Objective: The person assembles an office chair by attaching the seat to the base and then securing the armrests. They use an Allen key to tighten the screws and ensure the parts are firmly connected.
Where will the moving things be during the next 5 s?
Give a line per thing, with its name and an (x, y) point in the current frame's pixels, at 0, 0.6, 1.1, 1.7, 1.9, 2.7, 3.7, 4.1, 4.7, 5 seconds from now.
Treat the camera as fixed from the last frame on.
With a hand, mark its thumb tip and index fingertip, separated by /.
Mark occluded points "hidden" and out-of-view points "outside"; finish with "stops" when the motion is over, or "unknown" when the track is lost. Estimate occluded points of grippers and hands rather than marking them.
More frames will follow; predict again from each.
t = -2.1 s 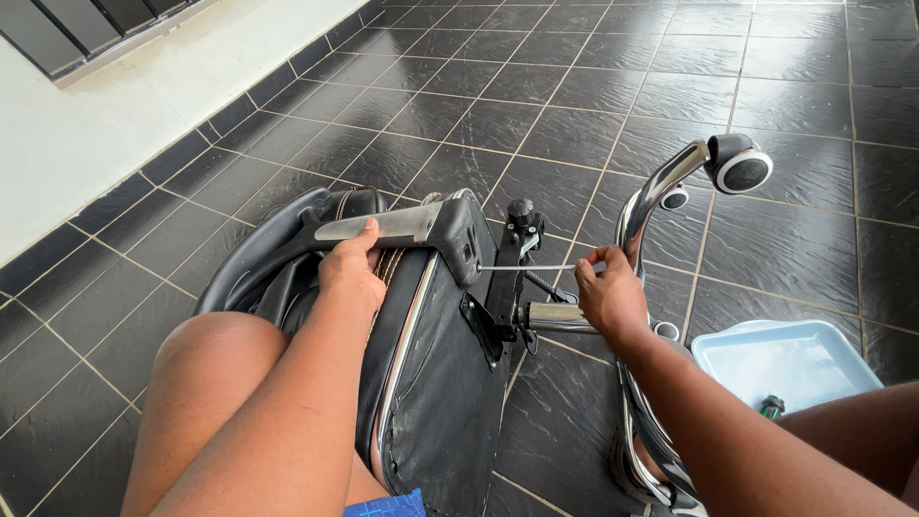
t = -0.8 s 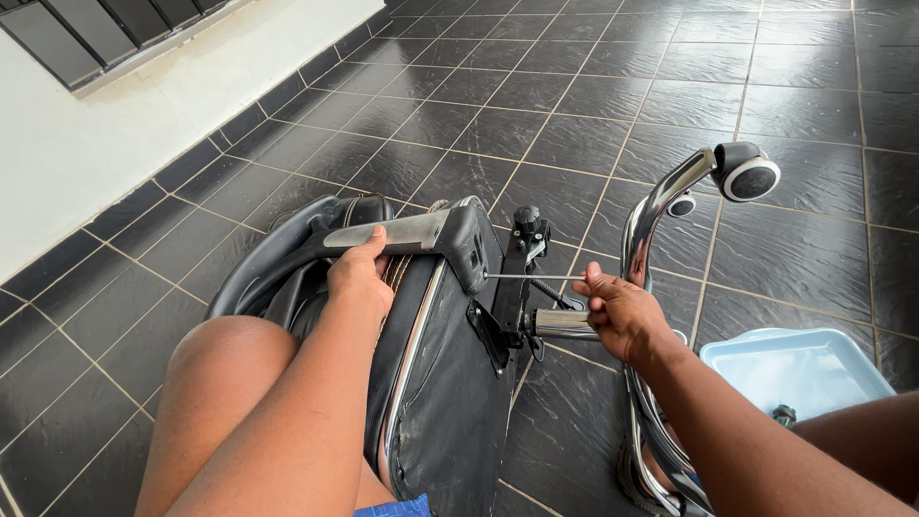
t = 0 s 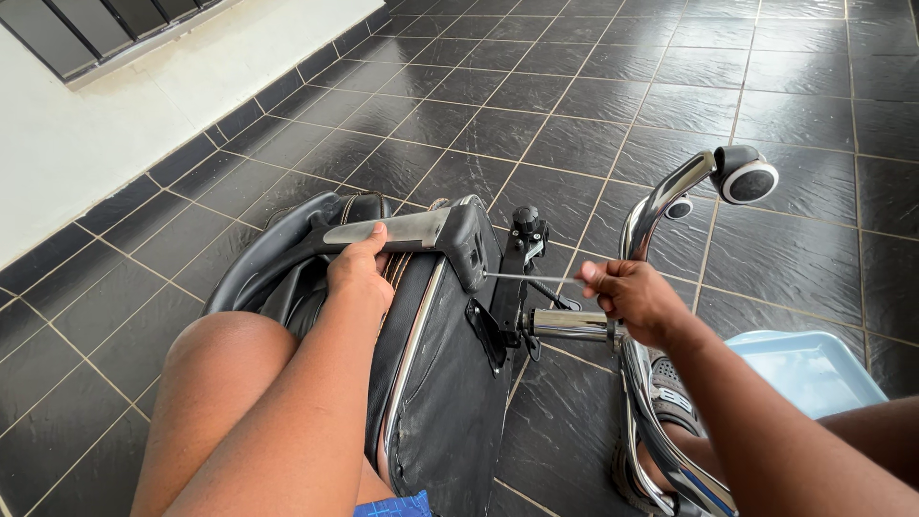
right hand: (584, 265)/(579, 283) (586, 266)/(580, 277) (564, 277)/(581, 288) (568, 263)/(570, 278) (590, 268)/(573, 266) (593, 259)/(574, 274) (572, 282)/(581, 309) (568, 275)/(593, 291) (588, 261)/(575, 272) (595, 266)/(575, 266)

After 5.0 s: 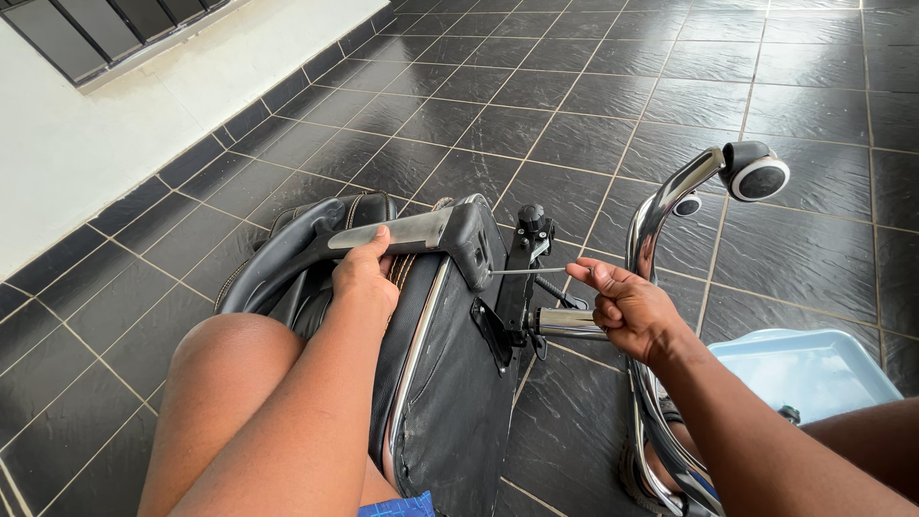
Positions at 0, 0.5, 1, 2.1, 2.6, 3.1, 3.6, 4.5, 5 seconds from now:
right hand: (601, 262)/(581, 262) (597, 262)/(592, 282) (582, 266)/(582, 265) (599, 260)/(573, 263) (595, 255)/(579, 285) (579, 260)/(575, 278) (578, 279)/(581, 312) (570, 285)/(575, 291) (586, 260)/(580, 289)

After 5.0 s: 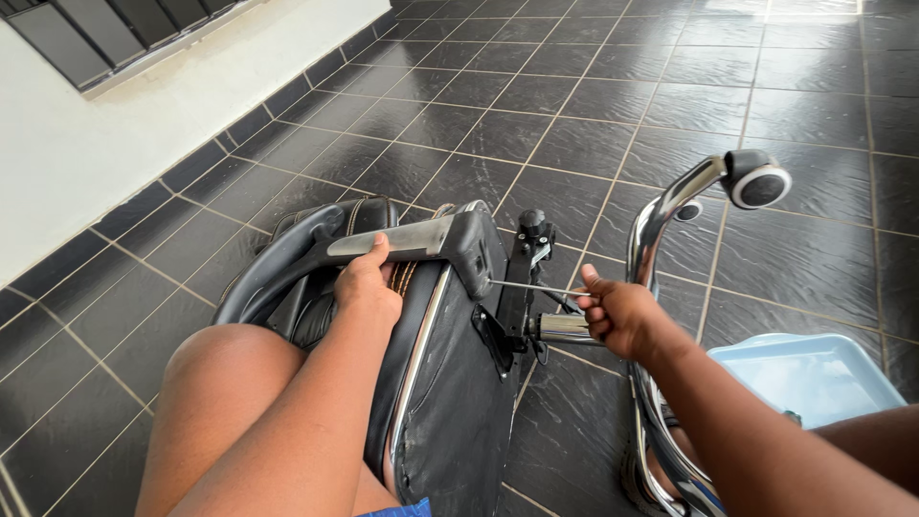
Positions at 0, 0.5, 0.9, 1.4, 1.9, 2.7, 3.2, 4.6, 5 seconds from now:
right hand: (587, 268)/(581, 297) (575, 297)/(588, 271) (578, 291)/(583, 274) (579, 279)/(584, 287) (603, 274)/(577, 268) (598, 282)/(590, 275) (583, 282)/(578, 298) (592, 279)/(582, 284) (582, 284)/(586, 304)

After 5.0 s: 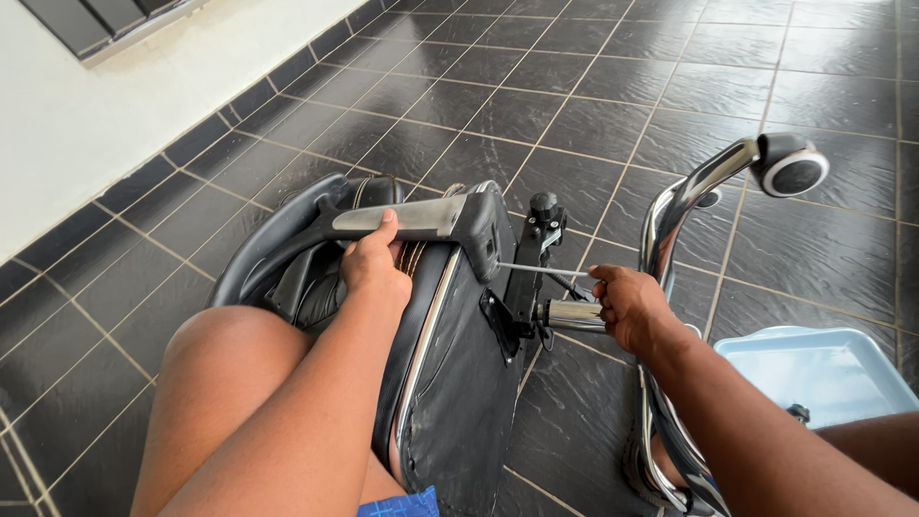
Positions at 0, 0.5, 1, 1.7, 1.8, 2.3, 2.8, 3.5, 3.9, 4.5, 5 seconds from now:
right hand: (593, 267)/(598, 289) (597, 264)/(577, 264) (606, 255)/(596, 269) (588, 266)/(592, 291) (587, 266)/(583, 277) (597, 247)/(579, 286) (607, 279)/(596, 280) (585, 266)/(590, 300) (600, 260)/(582, 267) (607, 240)/(591, 251) (592, 271)/(581, 294)

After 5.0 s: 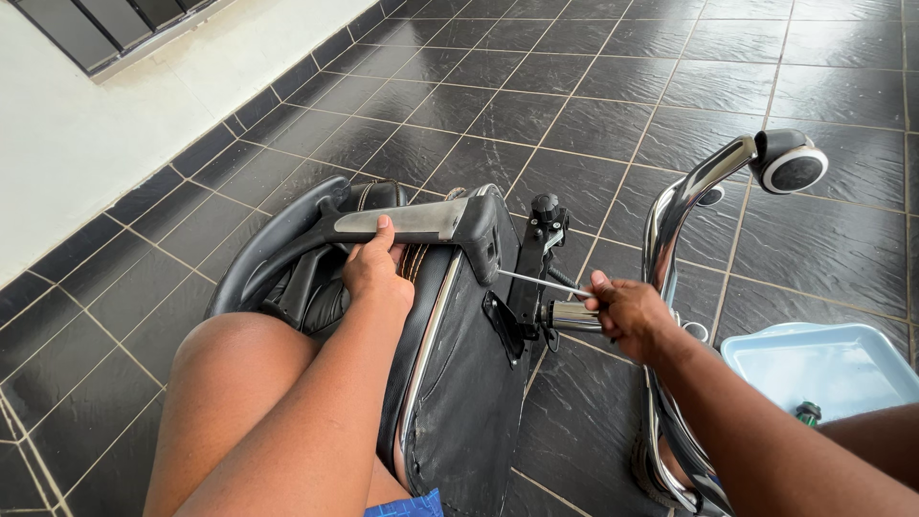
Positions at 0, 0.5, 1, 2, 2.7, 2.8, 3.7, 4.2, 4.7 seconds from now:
right hand: (595, 274)/(585, 296) (600, 264)/(586, 275) (597, 261)/(585, 273) (589, 264)/(578, 276) (601, 264)/(596, 279) (597, 261)/(598, 270) (588, 271)/(587, 273) (606, 275)/(585, 265) (603, 256)/(593, 289)

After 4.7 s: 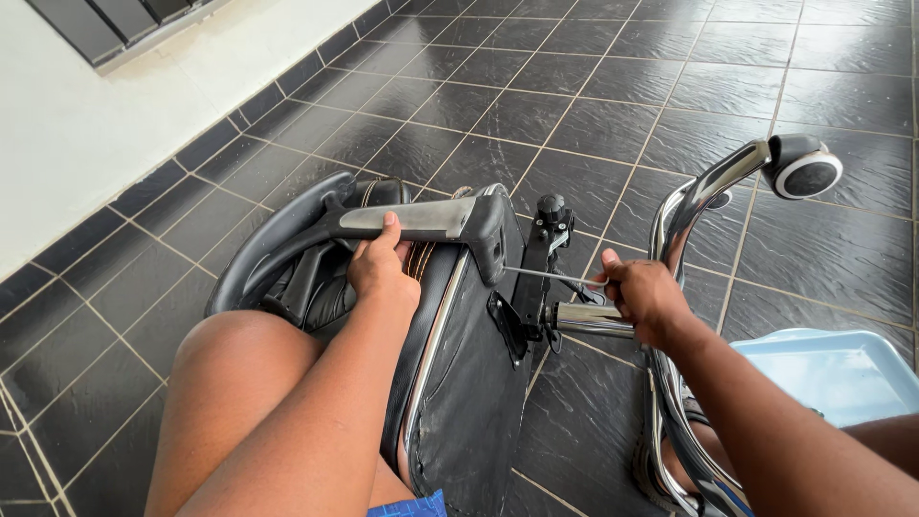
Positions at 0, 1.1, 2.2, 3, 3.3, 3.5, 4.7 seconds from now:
right hand: (609, 252)/(598, 286) (592, 278)/(603, 296) (603, 245)/(592, 280) (604, 277)/(614, 282) (601, 256)/(596, 281) (583, 278)/(590, 288) (595, 267)/(599, 302)

